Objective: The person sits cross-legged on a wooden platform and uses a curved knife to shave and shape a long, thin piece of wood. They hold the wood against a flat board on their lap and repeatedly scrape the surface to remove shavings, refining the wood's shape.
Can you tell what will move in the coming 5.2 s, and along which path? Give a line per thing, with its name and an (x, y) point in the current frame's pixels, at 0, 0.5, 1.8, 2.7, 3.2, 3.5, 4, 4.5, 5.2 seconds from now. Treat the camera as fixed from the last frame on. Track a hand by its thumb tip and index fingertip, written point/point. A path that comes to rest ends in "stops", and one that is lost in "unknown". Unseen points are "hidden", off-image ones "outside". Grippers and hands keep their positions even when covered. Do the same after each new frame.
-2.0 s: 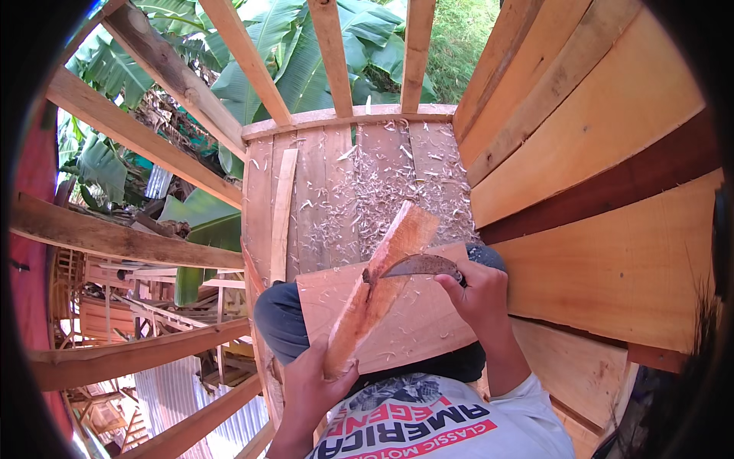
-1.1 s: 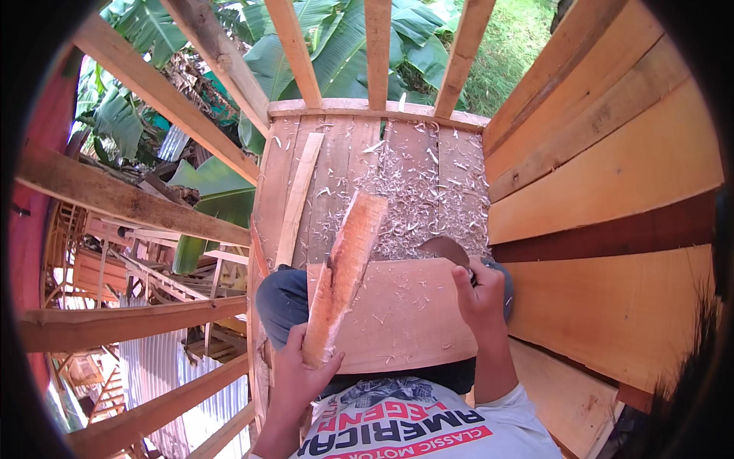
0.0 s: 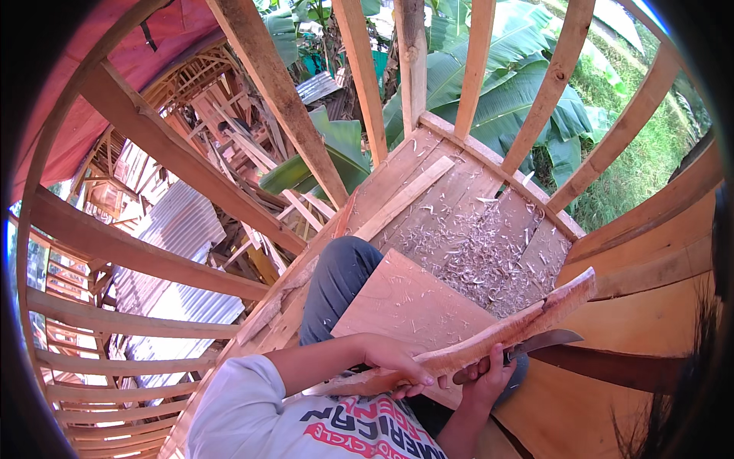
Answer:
long carved piece of wood: (470, 350) (474, 268) (479, 318) (470, 328) (470, 316) (474, 347) (472, 309) (471, 313) (475, 322)
curved knife: (528, 345) (517, 342) (460, 349) (492, 336) (438, 355) (543, 335) (442, 360) (449, 357) (476, 358)
left hand: (430, 386)/(437, 386) (424, 317)/(422, 302) (416, 375)/(427, 364) (396, 383)/(409, 370) (404, 373)/(415, 357) (399, 391)/(413, 376) (409, 368)/(407, 343) (409, 368)/(409, 345) (426, 371)/(423, 340)
right hand: (500, 342)/(499, 341) (502, 342)/(475, 359) (469, 347)/(474, 352) (493, 329)/(498, 339) (446, 354)/(451, 356) (527, 334)/(526, 347) (455, 361)/(461, 365) (468, 355)/(475, 365) (494, 347)/(499, 361)

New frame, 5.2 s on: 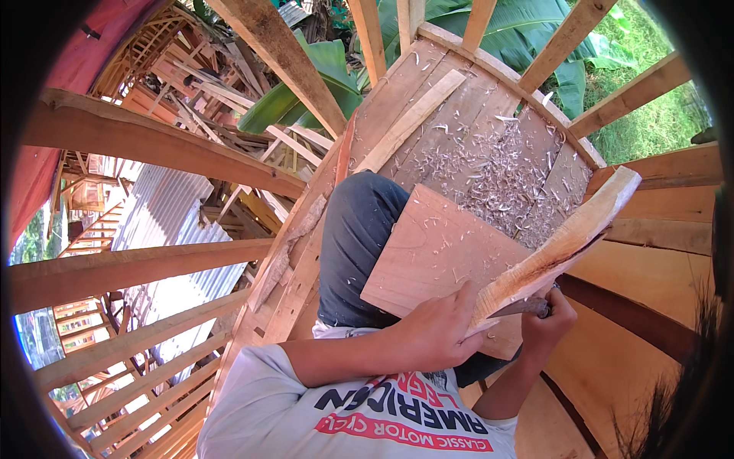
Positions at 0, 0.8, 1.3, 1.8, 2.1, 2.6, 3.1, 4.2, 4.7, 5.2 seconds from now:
long carved piece of wood: (530, 273) (515, 252) (516, 268) (519, 274) (512, 261) (512, 253) (526, 271) (508, 232) (512, 241) (510, 231)
curved knife: (522, 306) (538, 296) (562, 282) (563, 291) (541, 298) (503, 299) (528, 300) (504, 289) stops
left hand: (479, 332)/(471, 294) (484, 314)/(465, 275) (480, 327)/(474, 281) (483, 325)/(479, 310) (482, 313)/(481, 293) (462, 324)/(463, 301) (482, 326)/(483, 296) (465, 300)/(464, 278) (463, 320)/(460, 291) (460, 320)/(459, 290)
right hand: (540, 294)/(546, 310) (513, 292)/(506, 297) (524, 279)/(520, 280) (530, 284)/(527, 289) (537, 305)/(508, 310) (497, 305)/(509, 315) (521, 308)/(540, 317) (502, 295)/(508, 308) (499, 295)/(529, 307) (500, 289)/(532, 304)

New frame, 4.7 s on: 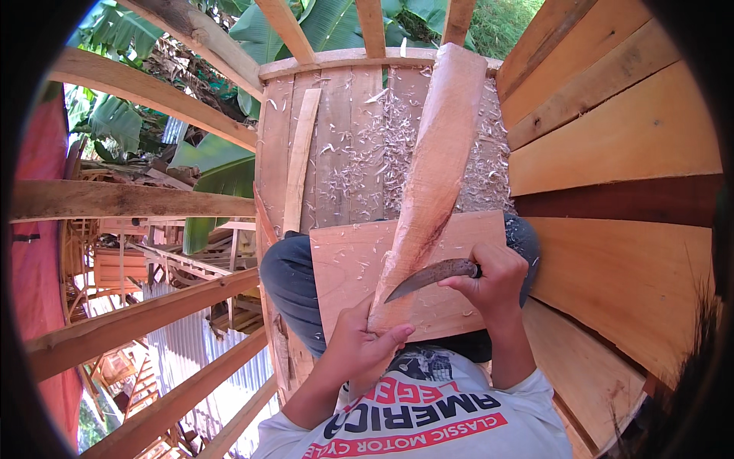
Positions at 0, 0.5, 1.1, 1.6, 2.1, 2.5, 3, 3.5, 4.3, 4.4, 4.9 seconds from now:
long carved piece of wood: (417, 224) (407, 219) (381, 210) (432, 240) (445, 244) (464, 244) (422, 197) (426, 187) (415, 184) (414, 176) (419, 170)
curved knife: (442, 271) (435, 268) (456, 238) (477, 238) (516, 221) (535, 220) (404, 299) (418, 297) (425, 275) (421, 275) (421, 283)
left hand: (408, 328)/(399, 299) (404, 330)/(395, 300) (378, 307)/(373, 284) (401, 332)/(401, 286) (366, 364)/(369, 327) (395, 354)/(377, 324) (394, 324)/(384, 305) (394, 321)/(371, 310) (400, 323)/(385, 298) (399, 321)/(386, 294) (406, 313)/(397, 289)
right hand: (434, 283)/(481, 270) (428, 279)/(479, 267) (453, 252)/(457, 270) (440, 253)/(438, 274) (476, 224)/(472, 244) (501, 212)/(500, 237) (409, 309)/(430, 310) (419, 308)/(455, 297) (425, 287)/(467, 277) (421, 286)/(456, 278) (439, 325)/(429, 316)

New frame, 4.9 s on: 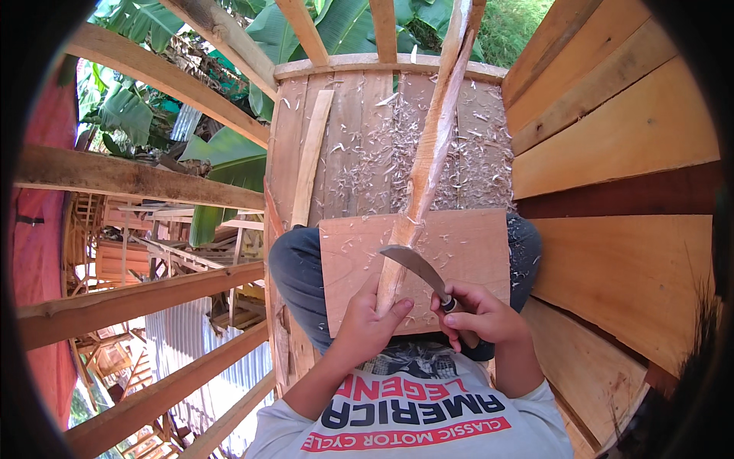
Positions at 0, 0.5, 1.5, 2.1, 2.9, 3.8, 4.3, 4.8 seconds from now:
long carved piece of wood: (428, 166) (431, 168) (403, 174) (437, 166) (447, 182) (433, 188) (475, 197) (425, 189)
curved knife: (427, 273) (417, 288) (460, 236) (431, 262) (441, 264) (435, 269) (509, 205) (415, 305)
left hand: (410, 302)/(402, 280) (407, 305)/(397, 282) (405, 304)/(391, 303) (429, 326)/(408, 310) (430, 347)/(415, 328) (427, 346)/(413, 335) (430, 367)/(414, 354) (425, 351)/(414, 340)
right hand: (443, 314)/(433, 306) (444, 325)/(430, 311) (468, 282)/(468, 264) (438, 290)/(438, 291) (437, 272)/(460, 266) (428, 279)/(465, 274) (495, 222)/(507, 244) (418, 311)/(449, 303)

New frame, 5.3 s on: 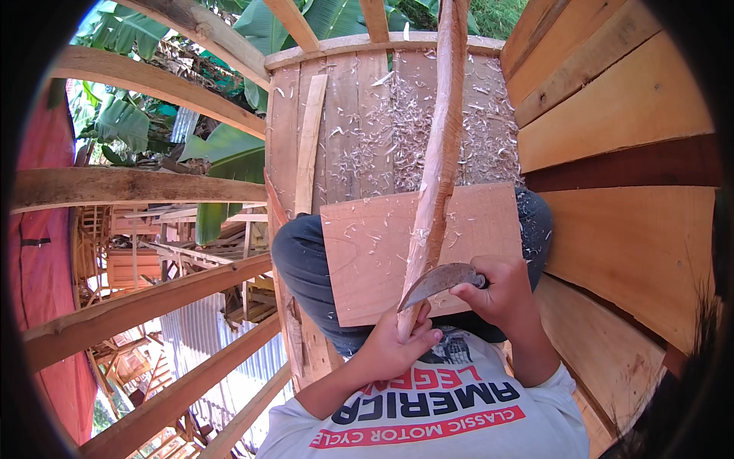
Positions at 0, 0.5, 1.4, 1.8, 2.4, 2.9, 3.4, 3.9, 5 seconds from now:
long carved piece of wood: (439, 172) (435, 178) (416, 175) (402, 172) (424, 176) (435, 172) (415, 147) (393, 162) (432, 148)
curved knife: (447, 277) (436, 281) (433, 242) (446, 256) (434, 263) (500, 195) (466, 236) (477, 210) (437, 276)
left hand: (439, 332)/(425, 325) (434, 327)/(420, 321) (434, 339)/(419, 333) (431, 334)/(411, 324) (434, 336)/(422, 328) (443, 353)/(423, 339) (438, 332)/(417, 309) (443, 311)/(438, 317) (442, 286)/(435, 267)
right hand: (446, 287)/(477, 280) (433, 294)/(474, 277) (445, 235)/(481, 233) (444, 265)/(476, 262) (431, 279)/(472, 264) (498, 202)/(514, 229) (467, 243)/(478, 265) (454, 249)/(430, 244) (441, 285)/(449, 287)

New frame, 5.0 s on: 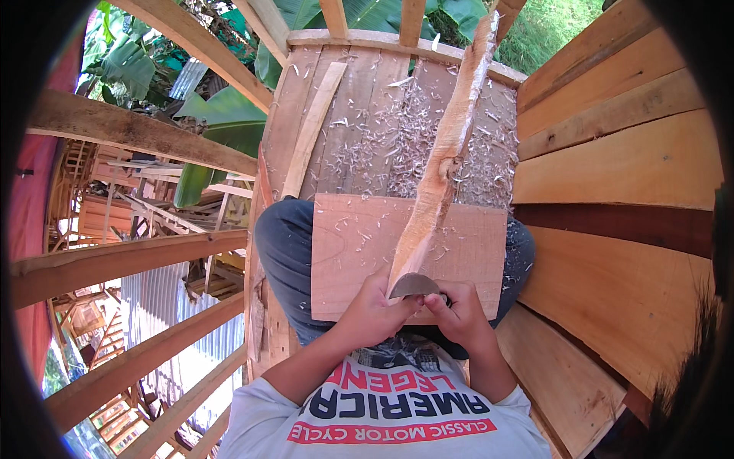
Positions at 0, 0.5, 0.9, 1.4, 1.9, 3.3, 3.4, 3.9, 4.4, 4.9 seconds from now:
long carved piece of wood: (444, 161) (437, 164) (465, 191) (387, 164) (340, 164) (353, 285) (345, 302) (356, 319) (361, 315) (364, 312)
curved knife: (420, 286) (419, 286) (546, 211) (478, 264) (501, 272) (419, 277) (405, 282) (388, 292) (395, 280) (400, 271)
left hand: (425, 296)/(421, 276) (420, 309)/(421, 291) (418, 341)/(413, 322) (451, 309)/(441, 302) (464, 303)/(472, 287) (330, 348)/(325, 328) (330, 354)/(327, 346) (335, 363)/(339, 358) (336, 359)/(342, 352) (336, 360)/(344, 352)
right hand: (423, 295)/(428, 299) (414, 295)/(448, 287) (537, 223)/(527, 253) (461, 305)/(450, 274) (461, 308)/(455, 288) (424, 289)/(439, 299) (411, 293)/(433, 300) (397, 302)/(426, 307) (402, 291)/(436, 292) (406, 281)/(441, 283)

